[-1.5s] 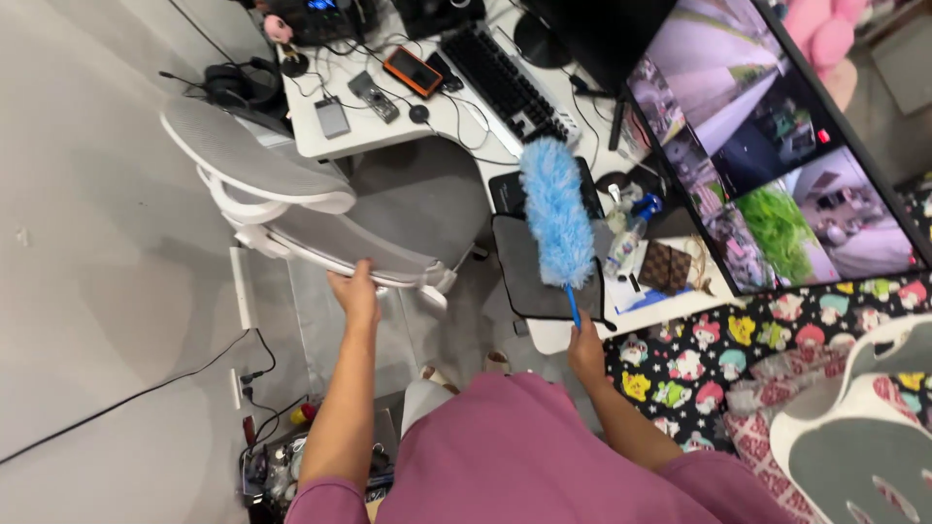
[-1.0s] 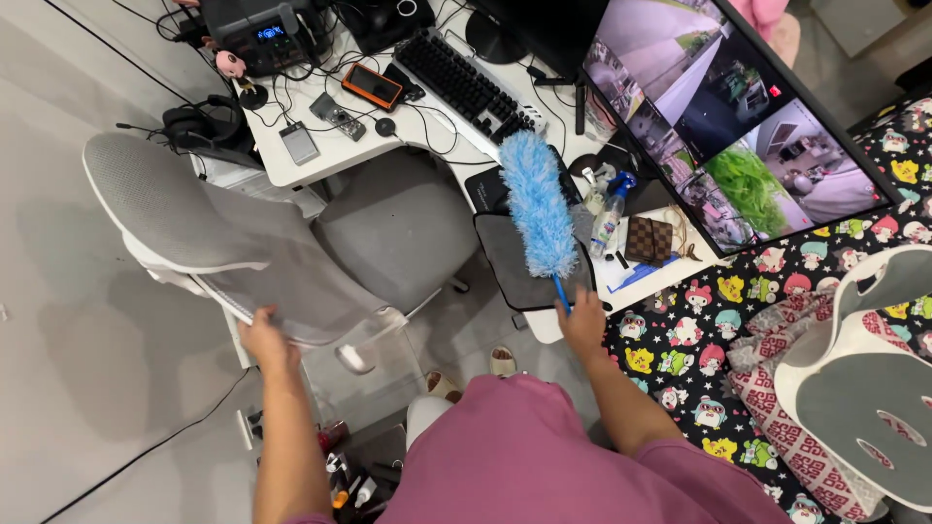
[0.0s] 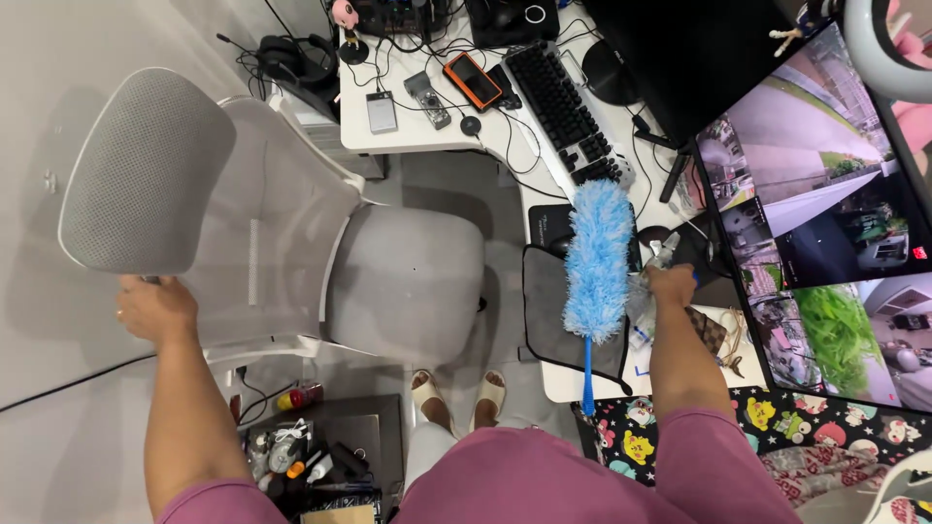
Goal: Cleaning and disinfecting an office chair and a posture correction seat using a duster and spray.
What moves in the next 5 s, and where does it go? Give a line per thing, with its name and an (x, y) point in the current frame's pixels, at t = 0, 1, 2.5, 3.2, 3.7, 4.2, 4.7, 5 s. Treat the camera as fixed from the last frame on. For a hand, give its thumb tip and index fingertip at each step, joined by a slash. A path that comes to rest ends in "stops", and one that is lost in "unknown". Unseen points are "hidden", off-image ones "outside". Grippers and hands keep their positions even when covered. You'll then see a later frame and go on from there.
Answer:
gray mesh office chair: (299, 262) (306, 275) (295, 324) (295, 327) (283, 331) (278, 305) stops
spray bottle of yellow liquid: (658, 262) (668, 244) (331, 346) (327, 300) (347, 309) (342, 267) (290, 352) (289, 396)
left hand: (175, 273)/(152, 275) (232, 288)/(146, 267) (268, 345)/(250, 328) (184, 373)/(162, 361) (135, 370)/(121, 353) (142, 370)/(124, 360) (146, 389)/(136, 378) (149, 398)/(142, 386)
right hand: (644, 267)/(681, 272) (645, 249)/(684, 240) (293, 335)/(281, 317) (296, 281)/(279, 261) (315, 308)/(297, 275) (316, 253)/(310, 231) (273, 353)/(259, 330) (291, 403)/(272, 385)

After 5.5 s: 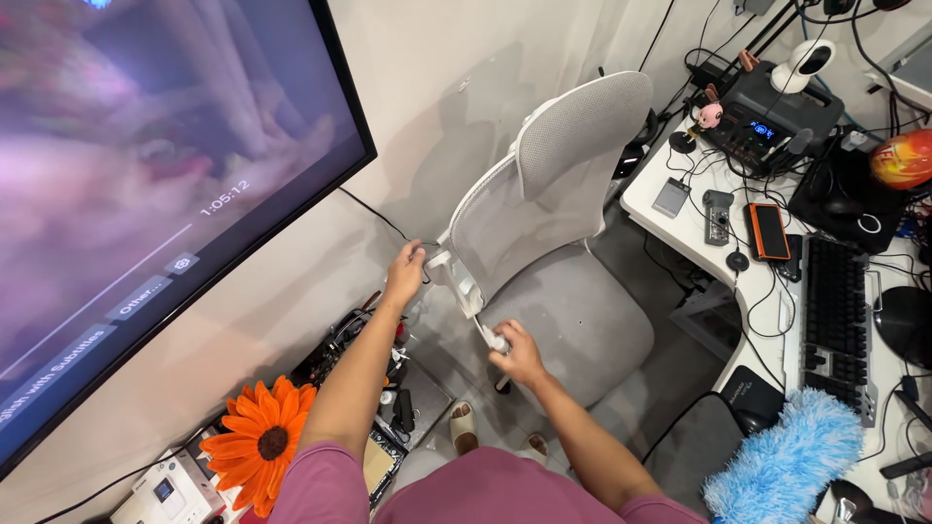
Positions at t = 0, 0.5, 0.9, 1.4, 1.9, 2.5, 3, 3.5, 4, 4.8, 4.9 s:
gray mesh office chair: (542, 247) (542, 247) (542, 247) (565, 249) (565, 257) (538, 254) stops
spray bottle of yellow liquid: (499, 345) (537, 325) (604, 316) (597, 337) (599, 332) (601, 368) (571, 449) (607, 409) (592, 388) (576, 446) (566, 445)
left hand: (420, 249)/(418, 240) (444, 255)/(435, 238) (489, 250)/(486, 245) (497, 230)/(468, 203) (485, 249)/(457, 222) (465, 288)/(442, 256) (478, 299)/(462, 266) (479, 308)/(465, 275) (495, 316)/(482, 285) (555, 466)/(560, 433) (559, 475)/(562, 438)
right hand: (494, 351)/(495, 328) (526, 328)/(531, 311) (592, 297)/(600, 285) (581, 335)/(578, 318) (586, 325)/(591, 314) (585, 349)/(590, 339) (555, 419)/(564, 412) (602, 377)/(609, 373) (579, 377)/(594, 360) (571, 416)/(587, 414) (567, 414)/(580, 412)

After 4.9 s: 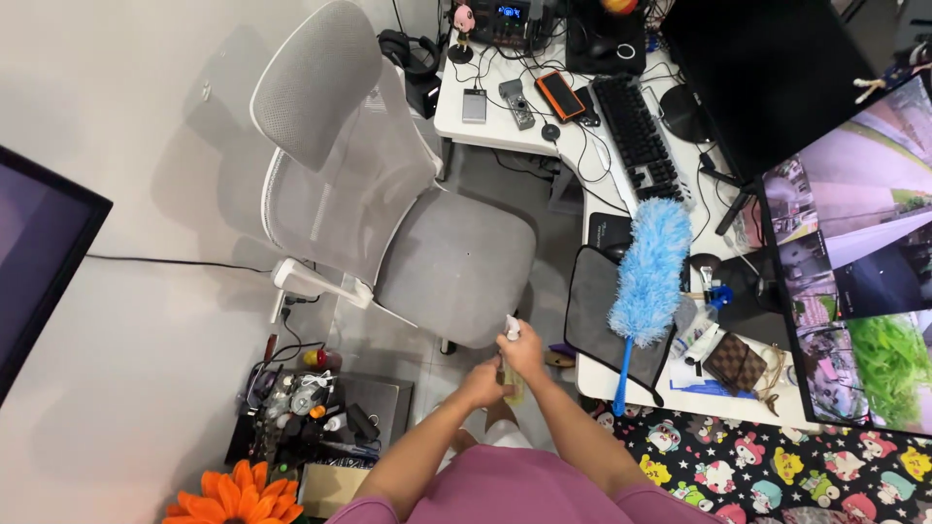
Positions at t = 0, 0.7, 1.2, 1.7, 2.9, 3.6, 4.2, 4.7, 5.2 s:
gray mesh office chair: (390, 215) (390, 215) (390, 215) (390, 215) (390, 215) (390, 215) (390, 215) (390, 215) (375, 239)
spray bottle of yellow liquid: (511, 361) (488, 312) (424, 257) (406, 261) (757, 320) (713, 243) (694, 257) (707, 251) (707, 251)
left hand: (516, 390)/(505, 358) (481, 373)/(462, 344) (433, 313)/(404, 286) (429, 295)/(398, 274) (627, 325)/(633, 302) (622, 326)/(621, 303) (563, 309)/(558, 289) (370, 224)/(356, 212) (268, 230)/(252, 226)
right hand: (498, 335)/(509, 326) (464, 290)/(474, 281) (399, 242)/(409, 228) (388, 243)/(396, 220) (749, 305)/(778, 308) (719, 220)/(744, 214) (702, 211)/(729, 205) (516, 174)/(517, 167) (417, 224)/(415, 218)

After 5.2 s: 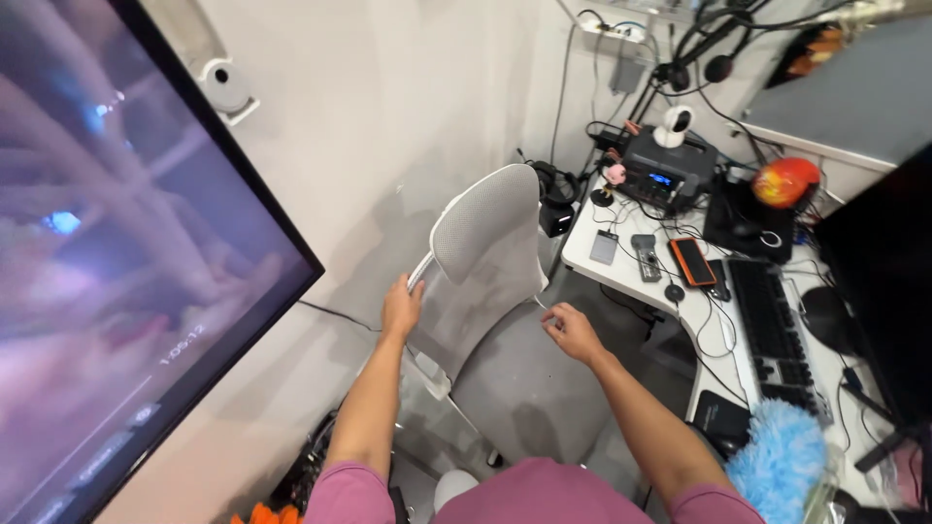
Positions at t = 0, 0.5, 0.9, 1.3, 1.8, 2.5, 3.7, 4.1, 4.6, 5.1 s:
gray mesh office chair: (492, 317) (443, 327) (427, 325) (426, 286) stops
blue fluffy duster: (776, 463) (776, 463) (776, 463) (776, 463) (776, 463) (777, 423) (850, 450) (817, 435) (817, 417) (794, 403)
gray and yellow cloth: (690, 452) (690, 452) (690, 452) (690, 452) (690, 452) (715, 422) (706, 400) (763, 448) (744, 425) (744, 425)
left hand: (420, 281)/(406, 272) (355, 297)/(345, 289) (332, 299)/(320, 298) (363, 306)/(350, 304) (581, 358)/(581, 347) (689, 476)/(703, 455) (699, 378)/(706, 376) (736, 419)/(747, 430) (771, 509)/(781, 481) outside
right hand: (544, 321)/(543, 315) (542, 320)/(541, 313) (531, 322)/(531, 316) (527, 333)/(526, 327) (623, 396)/(625, 390) (710, 488)/(730, 497) (775, 512)/(778, 522) (765, 517)/(779, 519) outside outside

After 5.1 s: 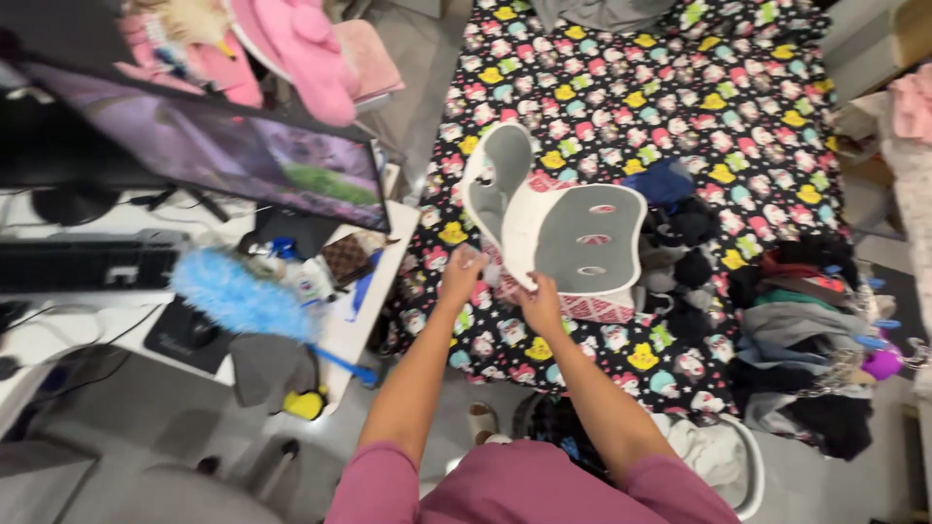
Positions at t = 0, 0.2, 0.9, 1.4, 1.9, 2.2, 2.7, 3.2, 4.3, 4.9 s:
spray bottle of yellow liquid: (270, 291) (270, 291) (270, 291) (270, 291) (270, 291) (270, 291) (270, 291) (270, 291) (270, 291) (298, 304)
gray and white posture seat: (542, 221) (538, 218) (425, 309) outside outside outside outside outside outside outside
left hand: (489, 260)/(476, 246) (487, 229)/(480, 229) (366, 358)/(374, 357) outside/(320, 506) outside outside outside outside outside outside
right hand: (522, 288)/(532, 270) (559, 300)/(570, 280) (540, 285)/(541, 283) (348, 430)/(340, 423) (326, 494)/(320, 499) (338, 465)/(338, 471) (332, 454)/(349, 465) (355, 289)/(369, 272) (326, 287)/(331, 271) (335, 282)/(345, 269)

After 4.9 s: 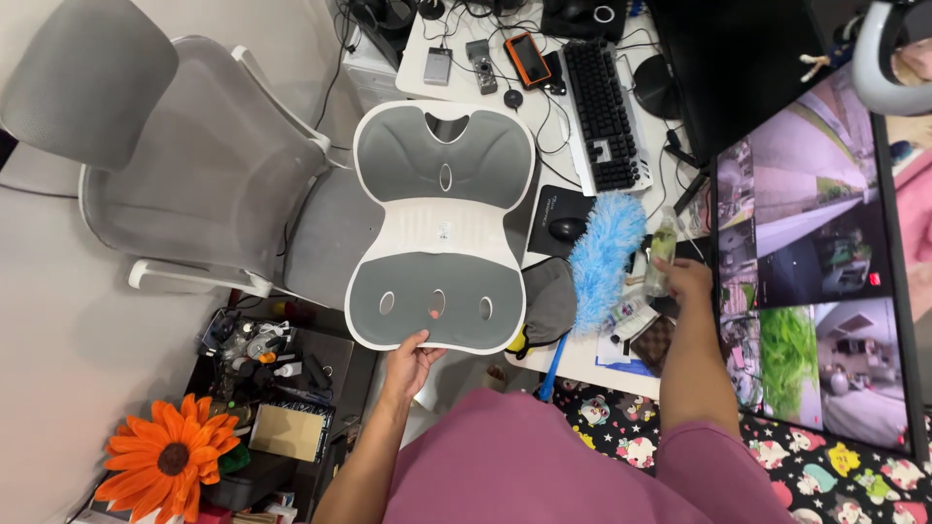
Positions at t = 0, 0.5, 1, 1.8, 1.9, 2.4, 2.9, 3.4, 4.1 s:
spray bottle of yellow liquid: (663, 255) (549, 342) (475, 391) (463, 363) (468, 361) (476, 389) (481, 403) (483, 421) (481, 395)
gray and white posture seat: (443, 229) (434, 242) (402, 250) (381, 257) (381, 256) (388, 272) (405, 292) (399, 319) (398, 310)
left hand: (423, 332)/(432, 323) (409, 348)/(421, 332) (389, 352)/(399, 336) (382, 356)/(388, 339) (382, 358)/(386, 340) (373, 354)/(377, 340) (358, 354)/(369, 345) (354, 347)/(358, 338) (352, 342)/(360, 337)
right hand: (653, 261)/(666, 267) (581, 302)/(567, 298) (508, 332)/(505, 335) (491, 297)/(493, 291) (491, 291)/(498, 280) (484, 303)/(483, 290) (488, 321)/(489, 305) (491, 329)/(495, 316) (491, 311)/(490, 299)

